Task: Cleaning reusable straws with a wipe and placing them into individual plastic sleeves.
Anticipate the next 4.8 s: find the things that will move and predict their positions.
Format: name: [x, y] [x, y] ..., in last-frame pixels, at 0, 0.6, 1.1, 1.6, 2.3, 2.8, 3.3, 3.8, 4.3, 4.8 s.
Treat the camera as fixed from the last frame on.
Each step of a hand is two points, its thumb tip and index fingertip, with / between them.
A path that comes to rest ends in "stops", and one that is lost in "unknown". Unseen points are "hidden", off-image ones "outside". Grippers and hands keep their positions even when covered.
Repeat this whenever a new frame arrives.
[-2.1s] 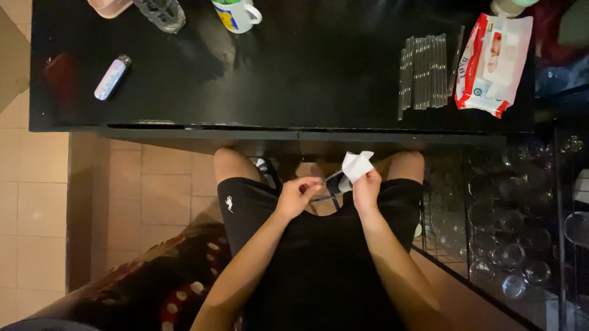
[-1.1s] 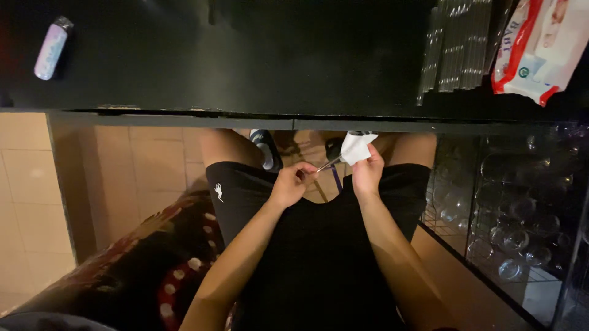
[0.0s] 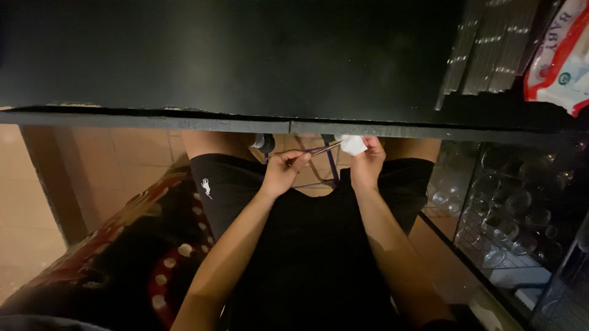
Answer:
white wet wipe: [352, 144] [339, 138] [326, 143] [347, 133] [357, 133] [325, 146] [362, 135] [320, 150] [373, 139] [362, 146]
clear glass straw: [324, 149] [326, 142] [328, 130] [330, 129] [334, 135] [332, 133] [332, 137] [332, 131] [330, 138] [369, 55]
left hand: [307, 157]/[310, 157] [313, 169]/[312, 163] [312, 169]/[311, 162] [311, 170]/[311, 165] [313, 172]/[310, 166] [314, 171]/[313, 161] [310, 170]/[312, 166] [309, 171]/[311, 170] [306, 171]/[306, 166] [358, 108]/[360, 106]
right hand: [353, 139]/[356, 138] [343, 138]/[342, 128] [329, 146]/[323, 135] [350, 133]/[349, 121] [362, 131]/[356, 129] [332, 146]/[327, 144] [369, 130]/[362, 122] [323, 152]/[319, 151] [385, 139]/[378, 128] [374, 145]/[365, 137]

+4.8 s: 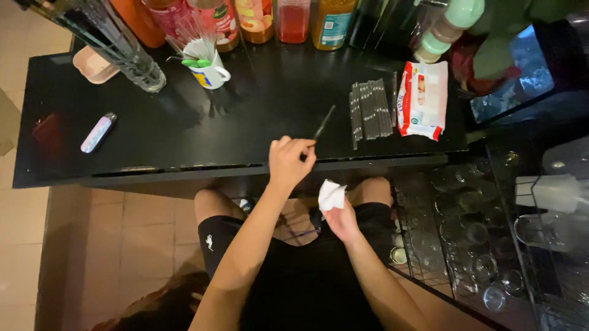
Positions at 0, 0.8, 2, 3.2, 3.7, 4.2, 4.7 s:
clear glass straw: [318, 131] [352, 117] stops
clear glass straw: hidden hidden [150, 48] [312, 212] [309, 210] [312, 212] [310, 215]
left hand: [309, 147]/[309, 144] [351, 144]/[349, 126] [104, 90]/[104, 101] [300, 225]/[301, 220] stops
right hand: [340, 193]/[332, 188] [336, 193]/[326, 187] [333, 196]/[323, 193] [337, 192]/[330, 187] [327, 194]/[321, 190] stops

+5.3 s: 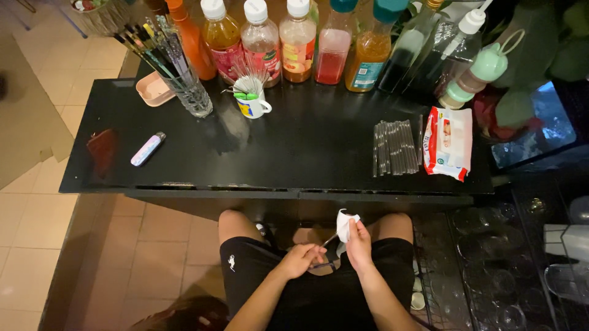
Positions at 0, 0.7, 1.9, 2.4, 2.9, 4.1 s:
right hand: [354, 220]/[346, 215] [340, 226]/[335, 221] [341, 224]/[337, 218] [350, 220]/[345, 216] [345, 222]/[341, 219] [356, 220]/[352, 218]

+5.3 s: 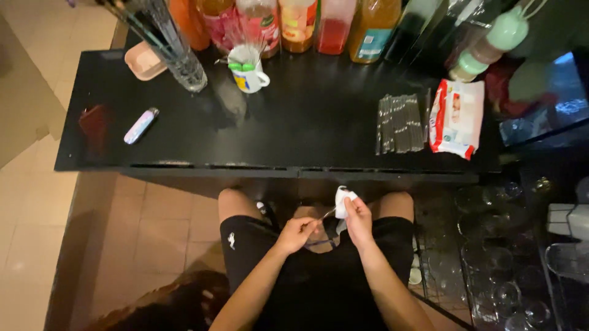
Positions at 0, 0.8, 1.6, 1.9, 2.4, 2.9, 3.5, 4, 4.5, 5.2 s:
white wet wipe: [343, 202] [340, 207] [334, 208] [334, 207] [346, 206] [324, 212] [331, 210] [347, 206] [324, 216] [320, 215]
left hand: [316, 224]/[319, 223] [190, 195]/[224, 206] [315, 225]/[318, 222] [314, 227]/[315, 223] [315, 228]/[315, 223] [315, 226]/[315, 222] [313, 224]/[314, 222] [314, 227]/[313, 225] [315, 226]/[316, 222] [313, 223]/[317, 228]
right hand: [348, 199]/[343, 193] [345, 202]/[338, 197] [337, 207]/[333, 201] [336, 207]/[333, 199] [353, 201]/[345, 201] [334, 209]/[328, 203] [332, 212]/[329, 206] [353, 201]/[347, 196] [326, 217]/[323, 214] [321, 222]/[317, 216]

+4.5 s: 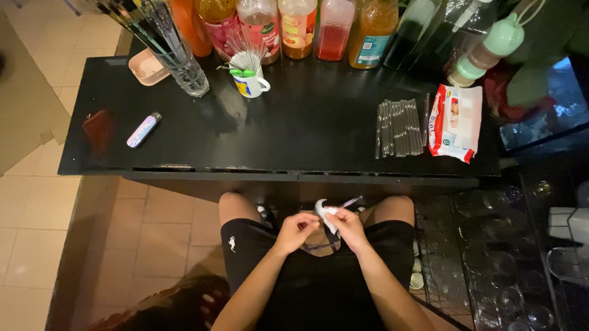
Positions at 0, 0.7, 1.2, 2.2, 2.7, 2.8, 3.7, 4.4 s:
white wet wipe: [326, 214] [322, 213] [361, 203] [352, 211] stops
clear glass straw: [335, 210] [334, 210] [327, 194] [369, 133] [373, 131] stops
clear glass straw: hidden hidden hidden hidden hidden hidden [231, 57] [283, 139]
left hand: [317, 225]/[318, 221] [315, 222]/[318, 226] [306, 210]/[309, 211] [371, 163]/[364, 144] [372, 157]/[368, 142] [365, 152]/[363, 139] [221, 54]/[217, 52] [245, 154]/[249, 165]
right hand: [328, 216]/[324, 212] [322, 220]/[318, 215] [376, 198]/[366, 189] [365, 205]/[352, 195] [362, 203]/[349, 195] [364, 202]/[351, 194] [362, 202]/[350, 196] [359, 205]/[348, 197]

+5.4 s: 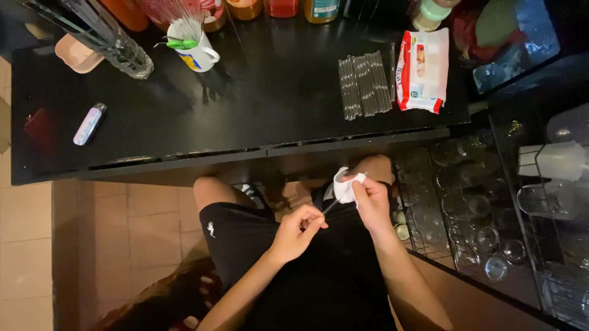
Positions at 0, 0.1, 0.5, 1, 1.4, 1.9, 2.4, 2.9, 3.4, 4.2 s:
white wet wipe: [346, 187] [340, 188] [364, 185] [376, 194] [433, 205] [540, 241] outside outside outside outside
clear glass straw: [333, 203] [339, 194] [348, 203] [379, 197] [411, 208] [536, 250] outside outside outside outside
left hand: [320, 219]/[320, 218] [321, 220]/[320, 220] [327, 220]/[327, 221] [351, 208]/[350, 210] [391, 208]/[386, 207] [519, 240]/[511, 240] outside outside outside outside
right hand: [354, 183]/[344, 180] [345, 191]/[339, 185] [371, 191]/[370, 179] [381, 196]/[378, 190] [449, 209]/[445, 200] [553, 259]/[553, 249] outside outside outside outside

